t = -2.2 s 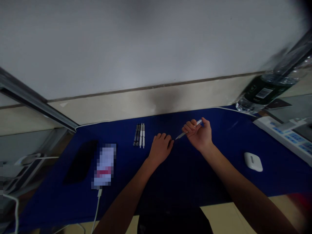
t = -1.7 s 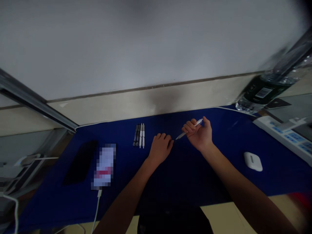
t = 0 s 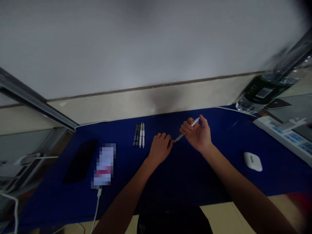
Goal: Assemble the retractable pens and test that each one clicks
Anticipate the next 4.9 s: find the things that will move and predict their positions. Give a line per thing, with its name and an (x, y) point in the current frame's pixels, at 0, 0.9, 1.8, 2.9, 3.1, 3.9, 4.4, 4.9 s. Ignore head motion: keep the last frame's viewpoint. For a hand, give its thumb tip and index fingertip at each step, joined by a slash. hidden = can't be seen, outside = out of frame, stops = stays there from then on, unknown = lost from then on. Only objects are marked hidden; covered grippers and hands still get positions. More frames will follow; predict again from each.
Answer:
white retractable pen: (187, 129) (187, 130) (187, 131) (187, 130) (187, 130) (187, 140) (172, 129) (167, 135)
left hand: (173, 141)/(170, 142) (172, 141)/(170, 141) (172, 141)/(170, 141) (172, 141)/(170, 142) (172, 141)/(170, 142) (173, 141)/(170, 142) (170, 140)/(168, 143) (166, 136)/(167, 134)
right hand: (199, 115)/(195, 124) (199, 116)/(199, 128) (199, 117)/(198, 127) (200, 116)/(199, 128) (199, 116)/(199, 128) (184, 119)/(183, 129) (175, 128)/(176, 127) (169, 139)/(168, 138)

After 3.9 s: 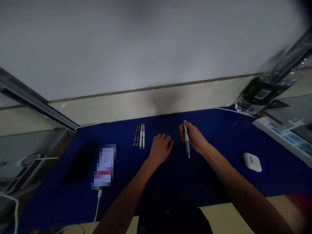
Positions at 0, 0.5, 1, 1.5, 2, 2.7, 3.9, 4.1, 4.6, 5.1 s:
white retractable pen: (187, 140) (172, 130) (166, 136) (172, 135) (169, 133) (168, 132) (150, 135) (148, 135) stops
left hand: (172, 141)/(170, 142) (170, 140)/(168, 144) (166, 137)/(167, 135) (175, 146)/(174, 133) (168, 141)/(169, 133) (162, 138)/(165, 131) (150, 140)/(153, 139) (149, 140)/(153, 140) (146, 138)/(149, 139) (149, 133)/(146, 128)
right hand: (183, 120)/(182, 130) (175, 128)/(176, 128) (169, 140)/(168, 139) (173, 136)/(175, 134) (172, 135)/(174, 134) (172, 135)/(173, 138) (171, 136)/(174, 141) stops

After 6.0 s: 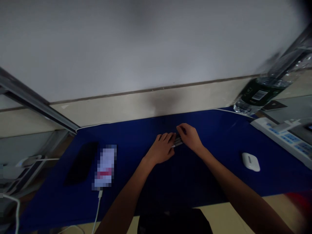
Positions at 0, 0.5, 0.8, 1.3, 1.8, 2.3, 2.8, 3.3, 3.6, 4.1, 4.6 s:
white retractable pen: (171, 147) (165, 142) (165, 142) (163, 141) (164, 142) (164, 141) (164, 141) stops
white retractable pen: (170, 144) (165, 139) stops
white retractable pen: (169, 142) (165, 137) (164, 136) (163, 135) (163, 136) (164, 136) stops
black retractable pen: (156, 135) (165, 134) stops
left hand: (173, 148)/(177, 135) (167, 143)/(171, 130) (170, 141)/(171, 130) (154, 133)/(159, 126) (153, 137)/(160, 127) (158, 142)/(161, 130) (161, 143)/(162, 130) (139, 126)/(148, 120) stops
right hand: (178, 127)/(177, 131) (183, 123)/(178, 126) (181, 124)/(176, 128) (171, 138)/(169, 129) (170, 137)/(170, 129) (169, 143)/(167, 131) (170, 141)/(168, 129) (189, 120)/(178, 117) stops

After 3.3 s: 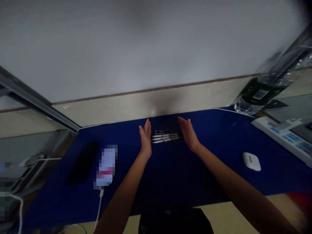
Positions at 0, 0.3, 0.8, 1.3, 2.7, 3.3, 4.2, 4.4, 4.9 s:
left hand: (139, 126)/(148, 120) (139, 127)/(147, 119) (140, 127)/(148, 119) (141, 126)/(148, 118) (144, 127)/(150, 120) (144, 126)/(151, 119) (153, 131)/(152, 123) (161, 134)/(159, 124) (166, 138)/(165, 127)
right hand: (189, 119)/(178, 117) (187, 121)/(176, 117) (188, 121)/(177, 117) (188, 121)/(178, 116) (187, 123)/(178, 118) (187, 120)/(178, 117) (169, 137)/(166, 128) (168, 140)/(165, 129) (167, 141)/(164, 130)

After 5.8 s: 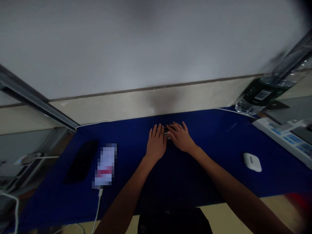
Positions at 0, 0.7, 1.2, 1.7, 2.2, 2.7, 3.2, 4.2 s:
left hand: (167, 136)/(165, 127) (168, 136)/(165, 127) (167, 136)/(164, 127) (167, 136)/(164, 127) (167, 136)/(164, 127) (167, 136)/(164, 127) (167, 136)/(166, 128) (142, 127)/(145, 119)
right hand: (169, 133)/(165, 126) (168, 134)/(166, 126) (169, 131)/(168, 125) (171, 132)/(169, 128) (173, 130)/(169, 129) (178, 125)/(172, 129) (184, 120)/(175, 127) (194, 122)/(181, 117)

